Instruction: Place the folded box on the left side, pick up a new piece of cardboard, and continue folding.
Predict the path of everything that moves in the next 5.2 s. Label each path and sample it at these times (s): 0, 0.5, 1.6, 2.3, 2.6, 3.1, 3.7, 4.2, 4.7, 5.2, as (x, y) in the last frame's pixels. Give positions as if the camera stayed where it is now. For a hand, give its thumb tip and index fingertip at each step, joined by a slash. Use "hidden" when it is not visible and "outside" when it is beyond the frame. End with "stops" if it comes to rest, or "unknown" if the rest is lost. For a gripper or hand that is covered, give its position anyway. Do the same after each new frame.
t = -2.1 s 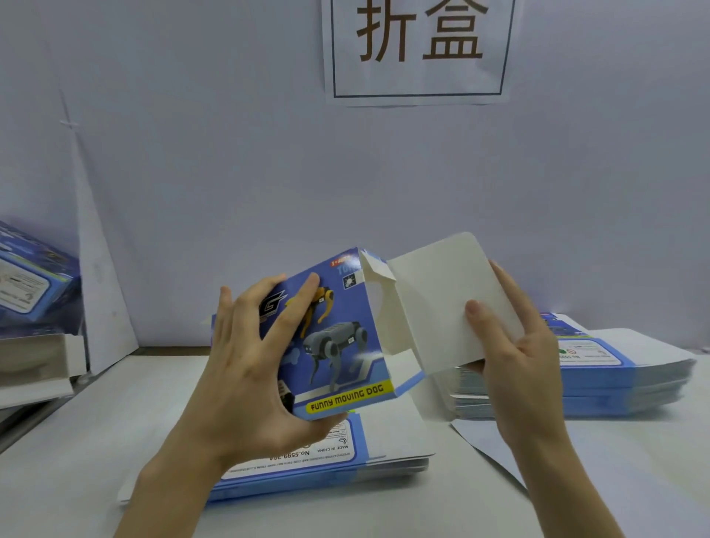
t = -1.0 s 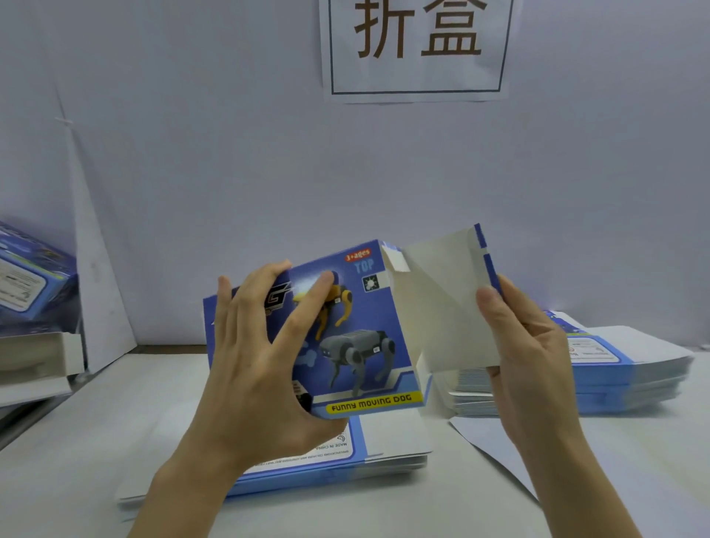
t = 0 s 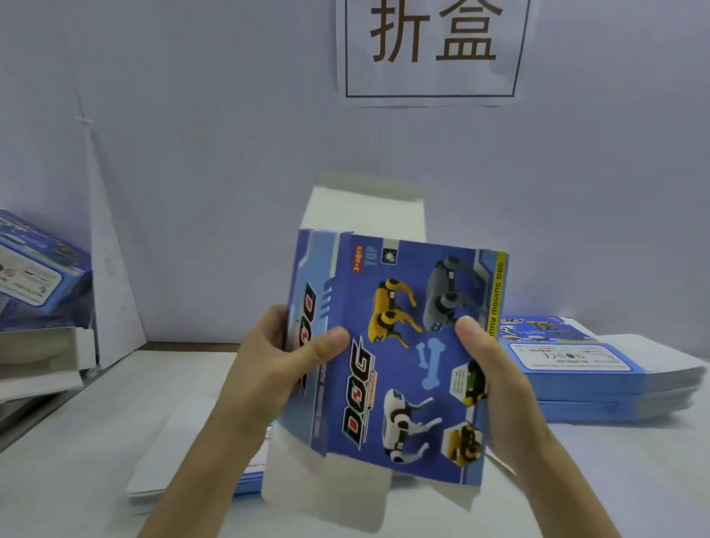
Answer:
blue robot dog toy box: (394, 355) (409, 337) (363, 344) (360, 352) (360, 351) (359, 357) (347, 364) (324, 369) (315, 368) (336, 358)
left hand: (361, 344)/(327, 316) (368, 333)/(337, 265) (395, 424)/(356, 268) (401, 434)/(370, 281) (396, 434)/(356, 274) (426, 434)/(374, 270) (433, 426)/(369, 266) (403, 395)/(340, 272) (401, 407)/(354, 283) (423, 429)/(385, 282)
right hand: (448, 341)/(414, 338) (435, 330)/(448, 271) (465, 317)/(443, 258) (455, 319)/(430, 267) (459, 322)/(431, 272) (452, 329)/(421, 285) (412, 330)/(388, 288) (357, 381)/(364, 286) (349, 391)/(366, 286) (374, 378)/(419, 261)

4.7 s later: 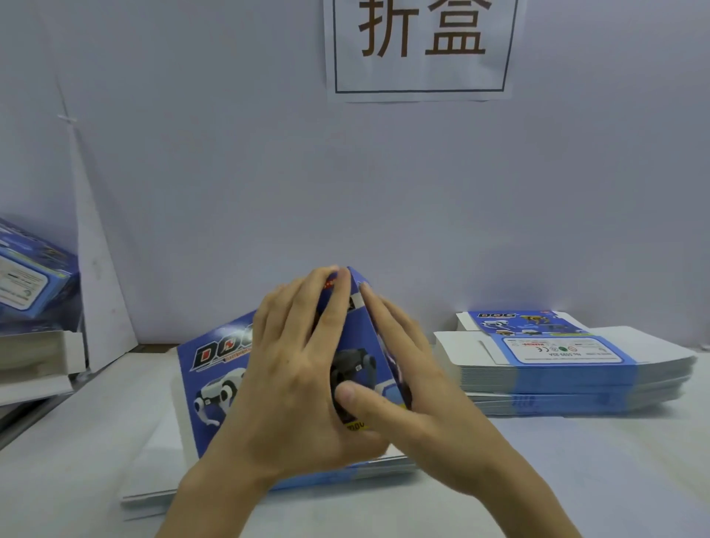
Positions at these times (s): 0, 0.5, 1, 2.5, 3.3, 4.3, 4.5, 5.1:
blue robot dog toy box: (305, 366) (327, 356) (397, 309) (350, 372) (343, 371) (344, 377) (342, 376) (348, 378)
left hand: (393, 404)/(344, 279) (416, 425)/(376, 278) (379, 361)/(333, 268) (279, 323)/(299, 335) (278, 326)/(293, 330) (281, 331)/(293, 332) (265, 350)/(275, 348) (278, 327)/(289, 358)
right hand: (341, 389)/(356, 282) (366, 374)/(409, 255) (415, 342)/(520, 256) (423, 322)/(401, 332) (439, 318)/(436, 295) (414, 338)/(393, 344) (409, 340)/(386, 343) (407, 341)/(395, 331)

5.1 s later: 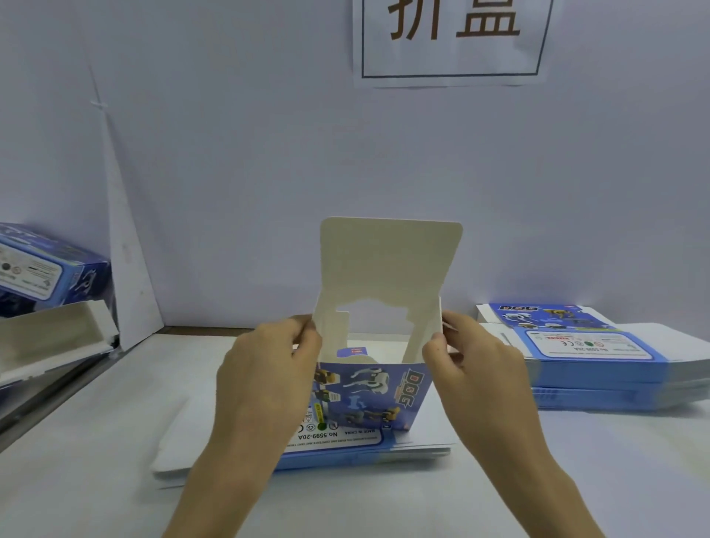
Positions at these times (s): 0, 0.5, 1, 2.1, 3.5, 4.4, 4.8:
blue robot dog toy box: (375, 364) (384, 345) (387, 335) (410, 349) (356, 335) (386, 350) (380, 349)
left hand: (307, 311)/(317, 342) (455, 412)/(321, 290) (410, 431)/(313, 272) (422, 441)/(361, 286) (413, 380)/(288, 265) (355, 325)/(349, 361) (342, 317)/(352, 334)
right hand: (435, 329)/(421, 319) (435, 355)/(447, 327) (490, 295)/(485, 296) (518, 298)/(524, 269) (417, 410)/(408, 327) (428, 356)/(449, 282) (424, 362)/(452, 272)

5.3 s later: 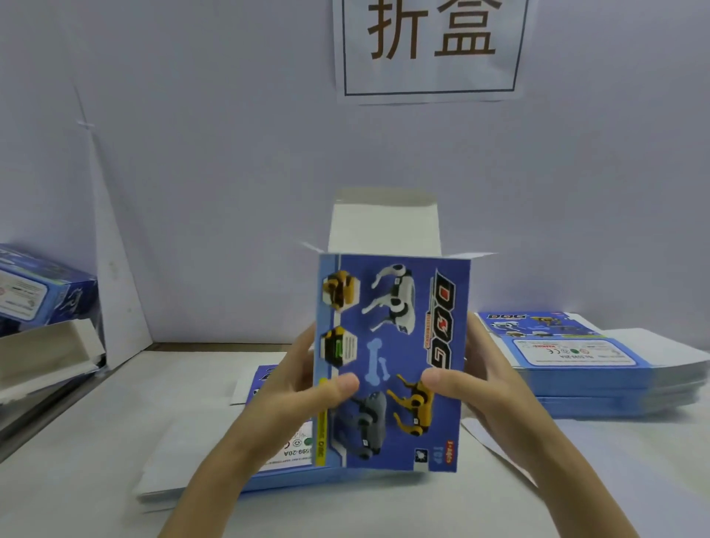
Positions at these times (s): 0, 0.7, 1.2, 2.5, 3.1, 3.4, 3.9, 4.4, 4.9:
blue robot dog toy box: (388, 361) (391, 331) (406, 353) outside hidden hidden hidden hidden hidden
blue robot dog toy box: (294, 438) (294, 438) (294, 438) (294, 438) (298, 415) (296, 406) (342, 317) (365, 348) (380, 355)
left hand: (354, 387)/(347, 321) (405, 412)/(380, 315) (380, 366)/(347, 314) (165, 258)/(145, 236) (331, 454)/(347, 430) (352, 419)/(353, 399) (282, 291)/(296, 296) (303, 309)/(284, 275) (342, 347)/(322, 317)
right hand: (424, 386)/(428, 297) (366, 400)/(427, 286) (454, 378)/(426, 342) (392, 381)/(377, 355) (399, 406)/(395, 378) (419, 377)/(415, 355) (433, 326)/(441, 287) (417, 341)/(435, 291) (430, 339)/(405, 343)

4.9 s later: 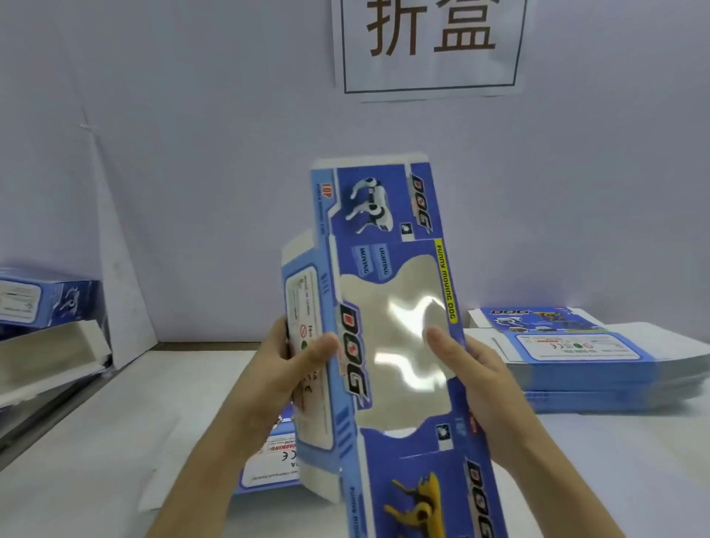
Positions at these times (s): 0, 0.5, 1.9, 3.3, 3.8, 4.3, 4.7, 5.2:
blue robot dog toy box: (383, 349) (392, 354) (386, 335) (444, 307) (430, 337) (418, 346) (396, 325) (401, 350)
left hand: (346, 343)/(325, 315) (335, 346)/(323, 313) (359, 364)/(349, 320) (374, 413)/(350, 323) (377, 406)/(354, 309) (380, 404)/(364, 301) (372, 403)/(335, 302) (372, 401)/(346, 305)
right hand: (433, 334)/(408, 339) (441, 343)/(426, 337) (432, 344)/(419, 302) (563, 289)/(442, 268) (546, 284)/(469, 267) (472, 301)/(449, 298) (462, 313)/(457, 339) (466, 310)/(487, 355)

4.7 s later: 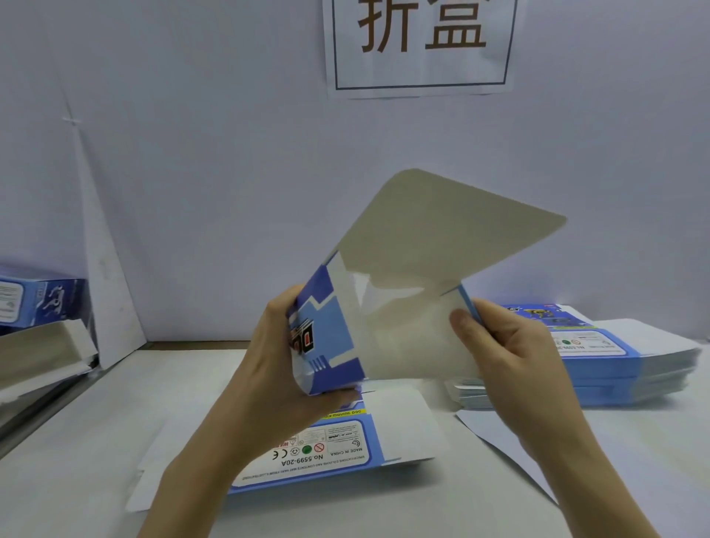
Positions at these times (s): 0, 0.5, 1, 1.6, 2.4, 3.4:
blue robot dog toy box: (383, 322) (388, 346) (384, 329) (407, 346) (369, 336) (387, 339)
left hand: (363, 401)/(326, 300) (362, 399)/(336, 302) (362, 403)/(334, 289) (367, 414)/(360, 278) (346, 342)/(350, 345) (328, 319)/(323, 371)
right hand: (452, 310)/(447, 336) (457, 307)/(477, 352) (458, 306)/(493, 356) (485, 307)/(510, 360) (428, 330)/(462, 368) (439, 320)/(465, 362)

